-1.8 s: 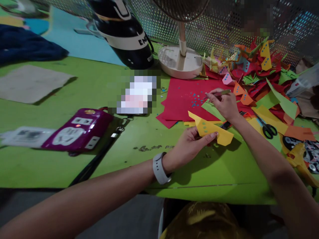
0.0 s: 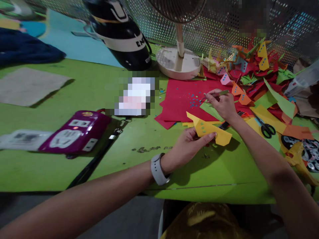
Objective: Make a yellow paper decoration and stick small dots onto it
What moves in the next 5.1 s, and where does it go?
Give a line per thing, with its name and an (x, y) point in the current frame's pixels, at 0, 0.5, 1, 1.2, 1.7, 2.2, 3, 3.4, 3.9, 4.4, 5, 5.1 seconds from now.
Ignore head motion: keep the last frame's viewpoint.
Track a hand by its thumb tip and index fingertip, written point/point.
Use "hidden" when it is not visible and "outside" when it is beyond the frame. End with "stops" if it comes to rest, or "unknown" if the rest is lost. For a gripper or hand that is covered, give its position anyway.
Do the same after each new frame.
yellow folded paper decoration: (209, 130) (209, 130) (206, 126) (206, 126) (210, 132) (216, 141) (216, 138) (215, 138) (215, 138) (215, 137) (208, 128) (208, 128)
metal tweezers: (216, 94) (216, 95) (227, 83) (247, 95) (273, 130) (215, 94) (215, 89) (213, 91) (210, 91) (226, 101) (260, 124) (260, 128)
left hand: (217, 135)/(211, 142) (217, 136)/(212, 141) (216, 129)/(213, 130) (217, 130)/(212, 130) (222, 137)/(217, 138) (226, 150)/(221, 151) (225, 144)/(220, 151) (225, 144)/(220, 151) (226, 144)/(221, 151) (224, 141)/(220, 148) (219, 132)/(215, 131) (219, 132)/(215, 131)
right hand: (205, 94)/(205, 97) (205, 94)/(204, 96) (210, 81)/(209, 86) (227, 93)/(225, 97) (248, 124)/(245, 123) (197, 93)/(201, 96) (202, 87)/(203, 91) (201, 89)/(202, 93) (199, 89)/(201, 93) unknown

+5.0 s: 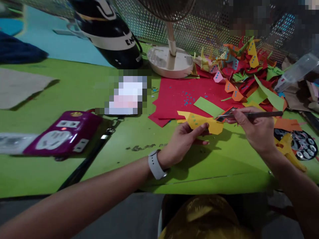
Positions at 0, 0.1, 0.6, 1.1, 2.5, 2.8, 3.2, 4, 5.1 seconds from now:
metal tweezers: (250, 116) (251, 120) (248, 124) (250, 127) (251, 129) (250, 130) (250, 131) (250, 131) (264, 126)
left hand: (212, 125)/(209, 126) (213, 126)/(209, 126) (214, 128)/(211, 128) (213, 129)/(211, 130) (215, 130)/(213, 131) (215, 129)/(214, 132) (215, 130)/(214, 134) (214, 131)/(211, 132) (213, 132)/(209, 134)
right hand: (232, 111)/(233, 114) (232, 117)/(232, 119) (231, 122)/(229, 123) (233, 125)/(232, 125) (234, 127)/(231, 126) (233, 129)/(231, 127) (234, 129)/(232, 127) (234, 130)/(232, 127) (244, 123)/(243, 120)

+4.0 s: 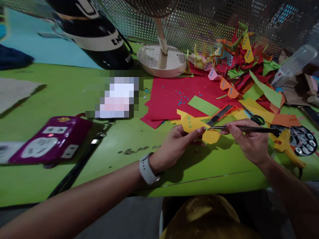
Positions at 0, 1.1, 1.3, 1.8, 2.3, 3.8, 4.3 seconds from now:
yellow folded paper decoration: (198, 126) (198, 127) (198, 129) (197, 128) (201, 134) stops
metal tweezers: (243, 129) (258, 124) (254, 120) (227, 142) stops
green paper strip: (203, 106) (203, 106) (203, 106) (203, 106) (202, 104) (194, 73) (191, 85)
left hand: (207, 131)/(205, 131) (206, 132)/(203, 134) (207, 133)/(206, 131) (210, 135)/(206, 132) (213, 143)/(209, 139) (211, 139)/(209, 139) (210, 138)/(206, 139)
right hand: (228, 128)/(225, 126) (238, 121)/(236, 118) (233, 119)/(230, 113) (230, 138)/(219, 136) (207, 112)/(208, 107) (211, 90)/(210, 88) (244, 131)/(239, 127)

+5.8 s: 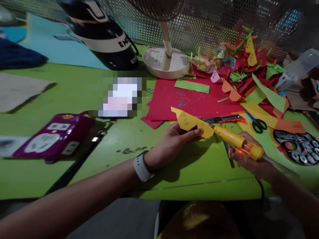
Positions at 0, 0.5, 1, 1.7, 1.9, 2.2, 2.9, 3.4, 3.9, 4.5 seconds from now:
yellow hot glue gun: (236, 140) (231, 141) (231, 141) (228, 142) (228, 142) (228, 142) (226, 143) (226, 143) (226, 143) (259, 150)
left hand: (204, 131)/(201, 128) (203, 130)/(201, 127) (204, 131)/(200, 128) (202, 128)/(201, 125) (202, 127)/(201, 125) (201, 127)/(201, 125) (201, 123)/(200, 124) stops
right hand: (228, 154)/(233, 147) (226, 154)/(230, 150) (225, 152)/(229, 150) (222, 152)/(229, 152) (223, 153)/(229, 151) (222, 153)/(230, 152) (222, 153)/(229, 152) (221, 153)/(230, 152) (222, 154)/(229, 153) (257, 157)/(259, 150)

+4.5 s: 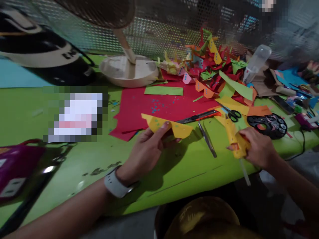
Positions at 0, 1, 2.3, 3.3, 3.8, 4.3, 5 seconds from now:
metal tweezers: (207, 139) (207, 140) (210, 103) (209, 102) (209, 103) stops
yellow hot glue gun: (234, 136) (262, 129) stops
left hand: (174, 123)/(172, 126) (174, 124)/(169, 128) (176, 129)/(176, 127) stops
right hand: (236, 143)/(237, 137) (211, 136)/(204, 140) (197, 104)/(201, 106) (197, 103)/(200, 106) (196, 105)/(199, 107) stops

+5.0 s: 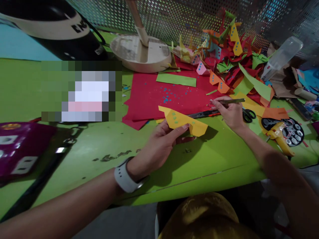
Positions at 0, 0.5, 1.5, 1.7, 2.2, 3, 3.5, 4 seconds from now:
metal tweezers: (227, 102) (237, 122) (230, 127) (232, 127) (233, 126) (218, 124) stops
left hand: (191, 125)/(189, 122) (193, 126)/(189, 121) (193, 127)/(190, 122) (194, 127)/(189, 124) (194, 127)/(190, 125) (195, 130)/(190, 123) stops
right hand: (211, 101)/(211, 104) (211, 120)/(208, 119) (204, 126)/(201, 127) (205, 126)/(202, 127) (207, 125)/(203, 126) (201, 128)/(195, 116) (201, 128)/(195, 117) (198, 132)/(194, 117)

